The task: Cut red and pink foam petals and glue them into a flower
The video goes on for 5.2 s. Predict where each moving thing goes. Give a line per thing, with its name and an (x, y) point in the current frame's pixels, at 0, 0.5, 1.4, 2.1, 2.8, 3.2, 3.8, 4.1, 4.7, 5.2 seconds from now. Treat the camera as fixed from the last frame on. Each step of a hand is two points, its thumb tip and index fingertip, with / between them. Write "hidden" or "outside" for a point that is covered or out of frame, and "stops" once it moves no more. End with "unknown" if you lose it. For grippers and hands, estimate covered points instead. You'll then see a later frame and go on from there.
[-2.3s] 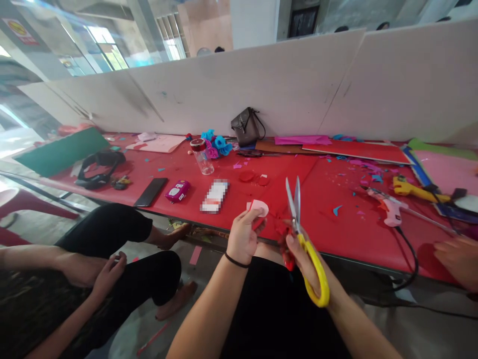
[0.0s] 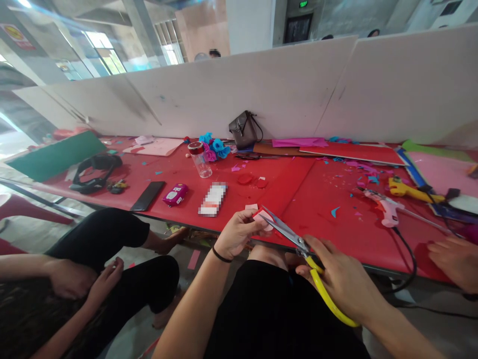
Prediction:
yellow and red handled scissors: (311, 261) (313, 263) (312, 256) (327, 227) (335, 214) stops
large pink petal template: (264, 221) (266, 223) (266, 220) (265, 213) (256, 213) (251, 209) stops
stack of red cut petals: (268, 212) (260, 214) (265, 212) (274, 219) (284, 219) (305, 213) (280, 218) (277, 217) (273, 216) (274, 213)
left hand: (269, 223)/(266, 224) (274, 225)/(267, 229) (273, 225)/(267, 225) (272, 217)/(265, 212) (256, 219)/(258, 205) (244, 210)/(244, 197) (252, 217)/(257, 214) (276, 212)/(275, 219) (274, 213)/(270, 217) (272, 222)/(273, 218)
right hand: (300, 261)/(299, 242) (300, 263)/(298, 250) (303, 259)/(300, 246) (319, 227)/(327, 222) (285, 212)/(285, 216) (302, 210)/(302, 212) (282, 218)/(285, 217) (279, 214)/(284, 211) (271, 222)/(274, 216) (276, 221)/(273, 220)

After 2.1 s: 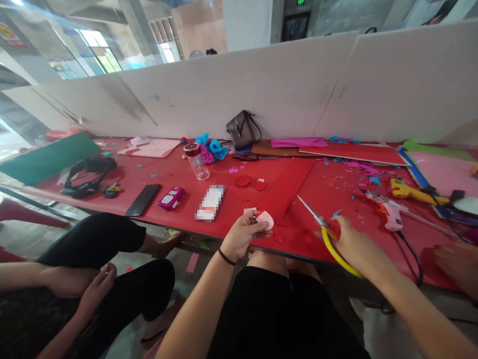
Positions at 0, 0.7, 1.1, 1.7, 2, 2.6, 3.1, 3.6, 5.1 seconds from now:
yellow and red handled scissors: (329, 232) (337, 220) stops
large pink petal template: (264, 220) (254, 218) (249, 214) stops
stack of red cut petals: (273, 225) (285, 225) (306, 218) (280, 224) (277, 223) (273, 222) (274, 219) (276, 220) (270, 219)
left hand: (271, 224)/(265, 218) (255, 224)/(257, 209) (242, 214)/(243, 201) (250, 222)/(256, 219) (276, 217)/(274, 224) (274, 218)/(270, 222) (272, 228)/(273, 223) (274, 229)/(279, 226) (270, 224)/(270, 225)
right hand: (320, 232)/(329, 226) (285, 216)/(285, 221) (302, 215)/(302, 217) (282, 223)/(285, 221) (278, 220)/(284, 215) (271, 228)/(273, 221) (276, 227)/(272, 225) (277, 226)/(276, 230) (275, 224)/(273, 225)

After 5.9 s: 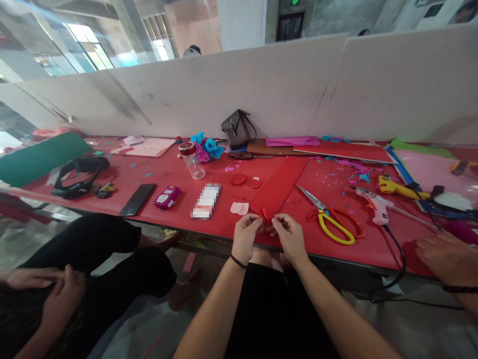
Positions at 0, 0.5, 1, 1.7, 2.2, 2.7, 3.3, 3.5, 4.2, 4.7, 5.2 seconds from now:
stack of red cut petals: (266, 216) (260, 214) (260, 215) (254, 217) (247, 183) (243, 180) (238, 179) stops
left hand: (263, 219)/(259, 221) (263, 219)/(258, 217) (261, 220)/(256, 219) (258, 220)/(254, 218) (249, 188)/(248, 185) (243, 186)/(244, 181) (234, 211)/(232, 204) (232, 208)/(230, 203) (235, 192)/(238, 187) (251, 182)/(253, 183) (250, 171)/(253, 171)
right hand: (273, 218)/(273, 220) (266, 222)/(262, 222) (266, 220)/(264, 220) (262, 218)/(263, 213) (278, 216)/(277, 213) stops

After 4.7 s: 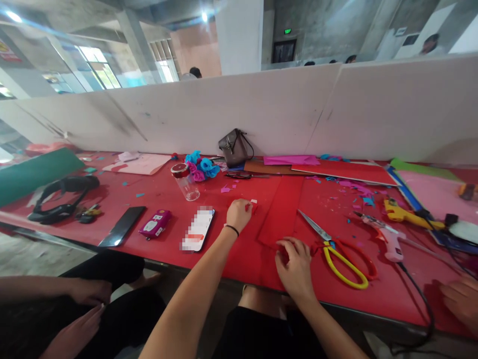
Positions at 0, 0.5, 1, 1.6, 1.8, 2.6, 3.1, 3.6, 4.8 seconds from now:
small pink petal template: (253, 201) (253, 197) (272, 230) (269, 234) (269, 234) (268, 231) (268, 231) (268, 232) (274, 233)
left hand: (249, 206)/(252, 206) (248, 193)/(252, 193) (265, 225)/(274, 223) (262, 233)/(259, 231) (265, 235)/(264, 232) (267, 231)/(265, 229) (265, 232)/(266, 228) (269, 232)/(271, 231) (277, 232)/(279, 237)
right hand: (280, 251)/(276, 245) (281, 251)/(276, 245) (290, 253)/(284, 244) (285, 252)/(277, 242) (282, 252)/(276, 242) (286, 237)/(292, 237) (287, 241)/(290, 236) (287, 243)/(295, 235) (285, 246)/(284, 248)

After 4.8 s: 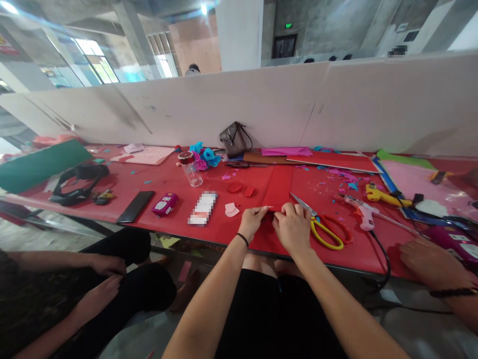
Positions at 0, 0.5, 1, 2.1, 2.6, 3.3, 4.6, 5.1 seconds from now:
small pink petal template: (267, 207) (267, 208) (263, 215) (262, 216) (264, 216) (251, 222) (258, 229) (246, 218)
left hand: (270, 206)/(271, 212) (268, 207)/(272, 210) (262, 214)/(262, 211) (239, 223)/(235, 222) (245, 219)/(243, 217) (251, 216)/(255, 224) (262, 228)/(258, 232) (247, 218)/(243, 220)
right hand: (276, 217)/(276, 220) (276, 219)/(273, 218) (289, 221)/(288, 223) (266, 214)/(268, 212) (264, 216)/(267, 219) (253, 221)/(252, 217) (265, 224)/(269, 211) (324, 229)/(321, 217)

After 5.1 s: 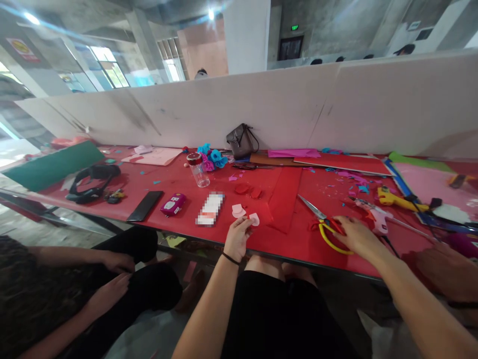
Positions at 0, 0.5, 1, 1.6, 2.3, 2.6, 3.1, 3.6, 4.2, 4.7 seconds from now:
yellow and red handled scissors: (327, 223) (328, 233) (285, 276) (284, 272) (282, 267) (282, 267) (281, 265) (280, 266) (278, 264) (322, 227)
small pink petal template: (254, 219) (258, 220) (253, 216) (261, 224) (261, 226) (261, 227) (260, 225) (260, 228) (256, 229) (251, 228)
left hand: (255, 220)/(251, 221) (258, 220)/(255, 224) (255, 217)/(249, 219) (262, 224)/(256, 226) (262, 226)/(257, 228) (261, 227)/(258, 229) (260, 226)/(256, 228) (261, 227)/(255, 230) (258, 227)/(251, 231) (253, 227)/(249, 230)
right hand: (334, 233)/(330, 221) (319, 255)/(315, 237) (287, 286)/(273, 273) (282, 282)/(274, 273) (278, 271)/(273, 276) (278, 270)/(270, 265) (278, 268)/(271, 272) (275, 265)/(270, 265) (272, 259)/(274, 279) (323, 232)/(327, 227)

